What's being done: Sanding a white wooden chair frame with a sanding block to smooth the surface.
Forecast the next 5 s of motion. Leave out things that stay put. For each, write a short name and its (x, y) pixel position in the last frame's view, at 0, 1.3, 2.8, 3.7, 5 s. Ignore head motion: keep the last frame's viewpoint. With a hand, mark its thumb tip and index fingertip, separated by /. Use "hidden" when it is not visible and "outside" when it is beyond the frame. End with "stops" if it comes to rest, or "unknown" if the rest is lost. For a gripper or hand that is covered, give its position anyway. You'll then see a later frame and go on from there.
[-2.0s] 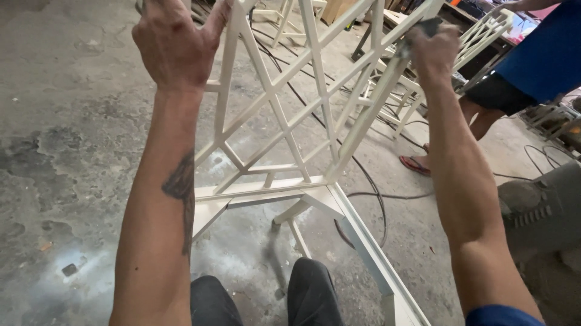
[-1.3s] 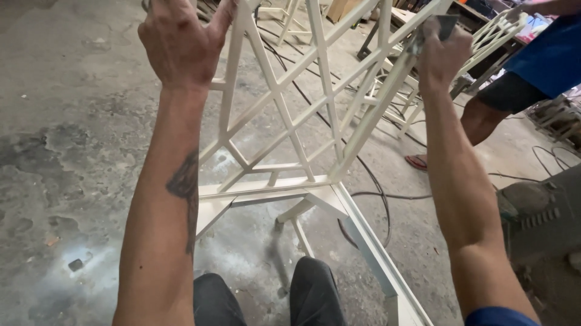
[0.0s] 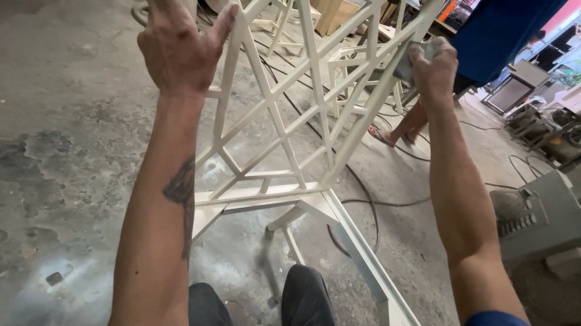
dark gray sanding pad: (410, 60) (403, 51) (407, 48) (405, 48) (403, 49)
left hand: (236, 1)/outside (237, 5)/outside (237, 6)/(189, 29) (234, 4)/outside (231, 2)/outside
right hand: (414, 41)/(419, 45) (410, 45)/(409, 57) (417, 35)/(412, 34) (413, 38)/(414, 34) (413, 37)/(417, 30)

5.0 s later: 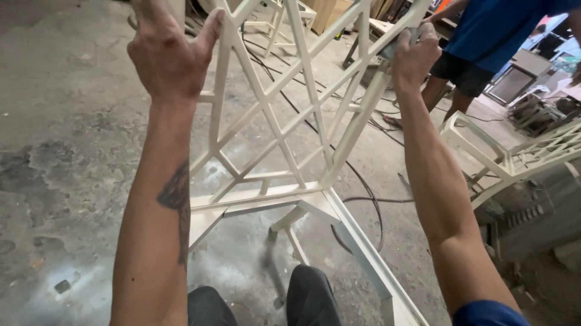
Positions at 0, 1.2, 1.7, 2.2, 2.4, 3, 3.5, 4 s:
dark gray sanding pad: (398, 43) hidden (374, 78) (381, 184) (366, 239) (355, 261) (375, 232) (348, 189)

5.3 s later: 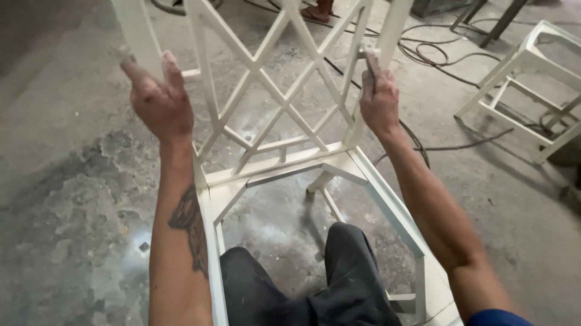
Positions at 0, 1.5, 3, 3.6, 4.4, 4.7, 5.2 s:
dark gray sanding pad: (370, 60) (371, 69) (375, 65) (374, 65) (372, 56) (368, 73) (372, 63)
left hand: (163, 54)/(130, 50) (168, 56)/(155, 73) (165, 57)/(153, 70) (165, 55)/(147, 58) (164, 58)/(148, 67) (163, 57)/(143, 55) (160, 56)/(148, 73)
right hand: (370, 67)/(368, 44) (363, 83)/(381, 62) (370, 76)/(388, 54) (367, 79)/(382, 57) (364, 73)/(379, 52) (362, 90)/(375, 68) (367, 78)/(379, 57)

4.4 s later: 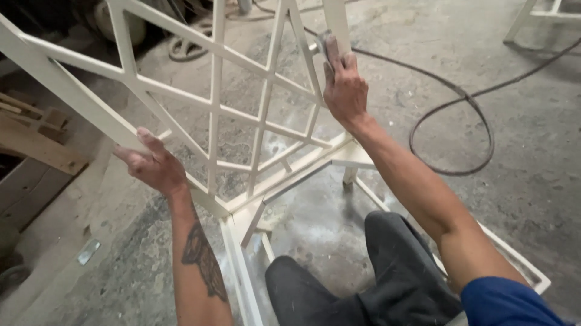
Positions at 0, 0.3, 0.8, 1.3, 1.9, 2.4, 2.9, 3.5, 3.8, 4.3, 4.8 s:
dark gray sanding pad: (327, 47) (331, 65) (329, 54) (322, 54) (329, 46) (326, 47) (324, 48) (327, 51) (325, 56) (347, 98) (342, 119)
left hand: (140, 134)/(136, 143) (139, 134)/(129, 136) (137, 133)/(138, 148) (138, 133)/(134, 144) (139, 133)/(132, 139) (140, 133)/(139, 148) (137, 133)/(132, 142) (138, 135)/(134, 145) (140, 133)/(136, 142) (168, 143)/(129, 156) (332, 119)/(323, 111)
right hand: (326, 67)/(331, 41) (334, 82)/(335, 58) (331, 70)/(333, 46) (327, 65)/(328, 37) (327, 60)/(326, 40) (327, 61)/(326, 38) (325, 62)/(329, 36) (328, 69)/(335, 46) (325, 72)/(330, 48) (347, 105)/(343, 116) (338, 124)/(342, 128)

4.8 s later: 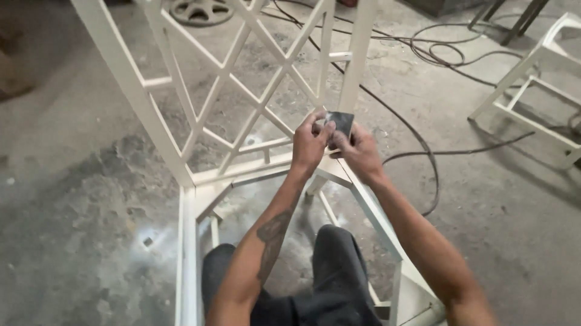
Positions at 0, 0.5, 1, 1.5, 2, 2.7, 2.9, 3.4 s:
white lattice-back wooden chair frame: (261, 108) (261, 108) (261, 108) (253, 107) (249, 101) stops
dark gray sanding pad: (340, 126) (336, 134) (333, 113) (350, 67) (349, 56) (347, 75) (347, 67) (353, 62)
left hand: (331, 123)/(323, 114) (331, 125)/(331, 122) (341, 110)/(335, 105) (356, 64)/(349, 69) (355, 52)/(347, 61) (353, 70)/(346, 80) (353, 67)/(345, 78) (360, 59)/(350, 64)
right hand: (336, 128)/(337, 134) (335, 128)/(339, 133) (337, 137)/(340, 123) (343, 172)/(342, 165) (343, 171)/(340, 169) (343, 170)/(343, 172) (345, 170)/(344, 174) (346, 172)/(348, 180)

